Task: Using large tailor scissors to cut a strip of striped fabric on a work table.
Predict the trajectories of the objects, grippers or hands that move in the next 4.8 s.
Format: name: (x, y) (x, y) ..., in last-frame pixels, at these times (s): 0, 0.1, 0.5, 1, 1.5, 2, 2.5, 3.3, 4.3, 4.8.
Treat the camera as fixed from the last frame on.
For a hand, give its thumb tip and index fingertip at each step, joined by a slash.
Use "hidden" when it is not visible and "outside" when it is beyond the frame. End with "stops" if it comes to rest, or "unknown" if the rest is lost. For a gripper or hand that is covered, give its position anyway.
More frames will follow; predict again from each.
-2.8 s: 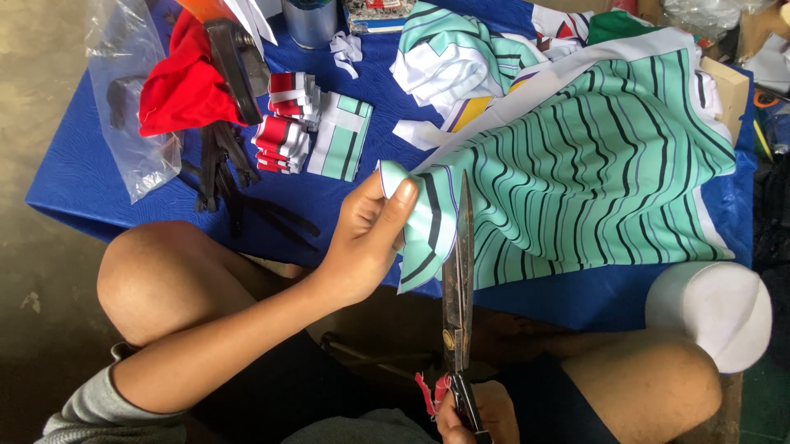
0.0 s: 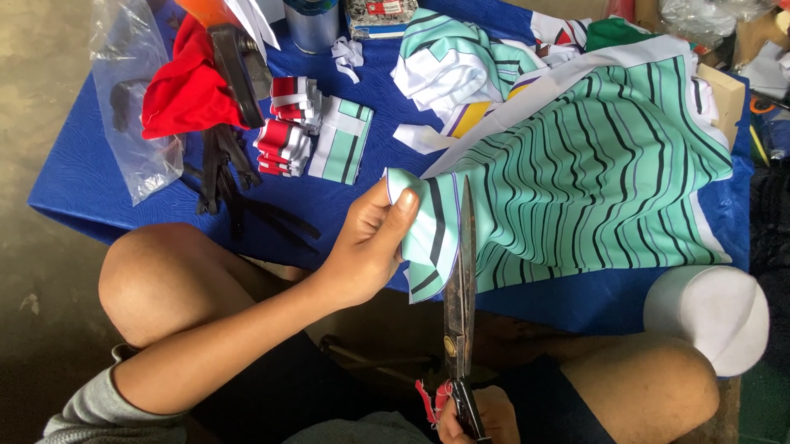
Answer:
large tailor scissors: hidden hidden hidden (566, 291) (524, 183) (573, 186) (624, 182) (600, 189) (537, 189) (544, 190)
mint green striped fabric with white border: (583, 176) (583, 176) (584, 180) (587, 184) (593, 174) (600, 182) (600, 179) (618, 175) (592, 175) (597, 174)
left hand: (405, 198)/(421, 221) (405, 196)/(422, 219) (392, 177)/(409, 194) (393, 159)/(414, 154) (403, 195)/(410, 200) (432, 264)/(421, 227) (412, 203)/(388, 219) (403, 124)/(408, 119) (423, 220)/(406, 216) (426, 181)/(416, 181)

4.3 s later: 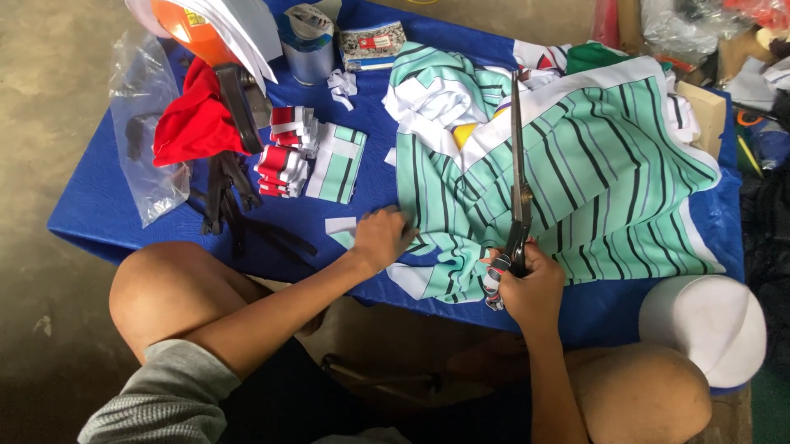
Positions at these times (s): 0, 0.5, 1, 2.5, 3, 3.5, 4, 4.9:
large tailor scissors: (521, 200) (526, 200) (513, 273) (430, 319) (434, 330) stops
left hand: (417, 233)/(401, 230) (417, 195)/(408, 196) (411, 211)/(396, 219) (419, 212)/(444, 206) (414, 215)/(427, 244) (411, 216)/(409, 256) stops
right hand: (491, 253)/(504, 276) (493, 252)/(503, 270) (515, 353)/(508, 360) (438, 399)/(424, 411) (435, 386)/(430, 422) (442, 401)/(435, 427) (439, 394)/(432, 426) (437, 415)/(427, 427)

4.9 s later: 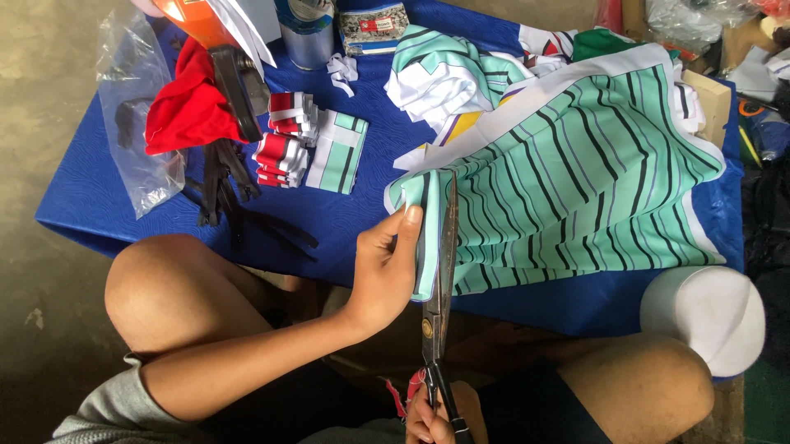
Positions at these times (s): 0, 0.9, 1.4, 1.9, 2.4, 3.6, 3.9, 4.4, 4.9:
left hand: (414, 213)/(421, 253) (410, 216)/(405, 259) (412, 216)/(414, 259) (416, 216)/(424, 253) (413, 216)/(410, 257) (404, 177)/(419, 194) (406, 190)/(406, 228) (407, 204)/(390, 245) (404, 205)/(385, 245)
right hand: (437, 407)/(428, 419) (442, 427)/(437, 433) (437, 423)/(439, 428) (443, 424)/(437, 433) (453, 416)/(440, 436) (441, 421)/(435, 432) (443, 408)/(432, 435) (452, 425)/(430, 433) (440, 415)/(434, 433)

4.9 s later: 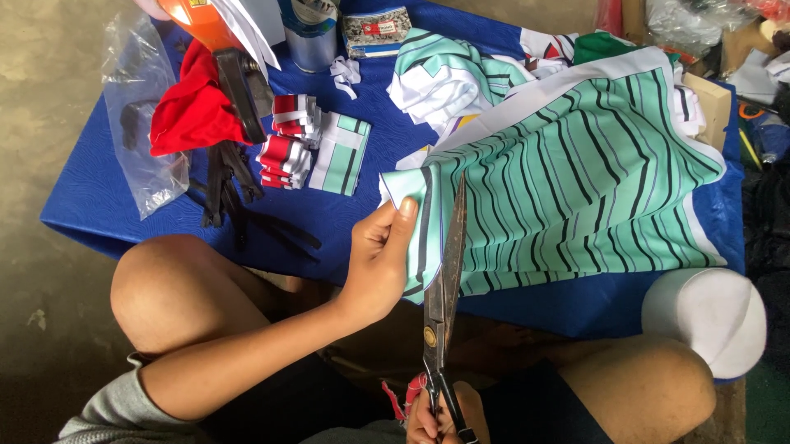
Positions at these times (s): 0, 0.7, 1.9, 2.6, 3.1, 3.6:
left hand: (409, 206)/(389, 246) (409, 209)/(389, 248) (399, 191)/(404, 209) (391, 195)/(403, 214) (391, 206)/(410, 222) (398, 204)/(393, 232)
right hand: (443, 416)/(436, 434) (441, 430)/(435, 438) (429, 421)/(428, 436) (448, 418)/(440, 434) (455, 425)/(444, 430) (462, 425)/(449, 428)

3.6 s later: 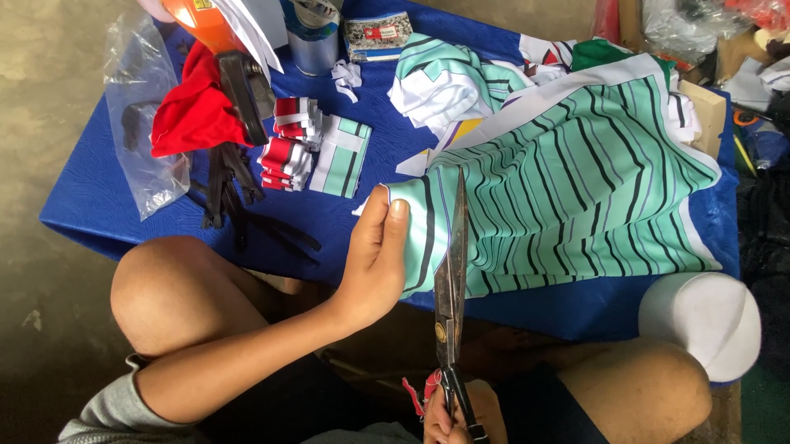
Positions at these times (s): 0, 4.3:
left hand: (399, 207)/(394, 235) (417, 179)/(403, 176)
right hand: (460, 428)/(447, 431) (443, 438)/(431, 440)

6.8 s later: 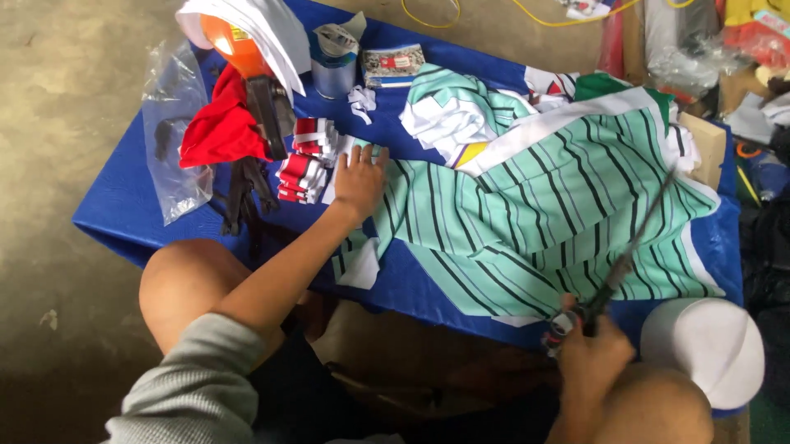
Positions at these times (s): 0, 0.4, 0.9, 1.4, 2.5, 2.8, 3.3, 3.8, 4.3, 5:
large tailor scissors: (620, 269) (505, 261) (514, 256) (519, 262) (450, 317) (433, 322) (428, 323) (427, 332) (421, 301) (430, 318)
mint green striped fabric with white border: (558, 207) (567, 208) (569, 209) (573, 213) (562, 205) (562, 205) (559, 210) (559, 209) (567, 204) (579, 198)
left hand: (385, 179)/(385, 149) (395, 140)/(415, 125) (380, 260)/(381, 233) (336, 245)/(342, 227) (401, 220)/(391, 221) (405, 213)/(393, 220) (403, 208)/(394, 222) (416, 194)/(406, 215) (413, 197)/(396, 233) (403, 211)/(387, 250)
right hand: (565, 303)/(572, 311) (477, 291)/(472, 292) (487, 301)/(479, 294) (482, 297)/(482, 309) (462, 372)/(454, 395) (439, 369)/(436, 397) (428, 369)/(424, 389) (457, 414)/(424, 410) (463, 409)/(417, 390) (439, 384)/(426, 411)

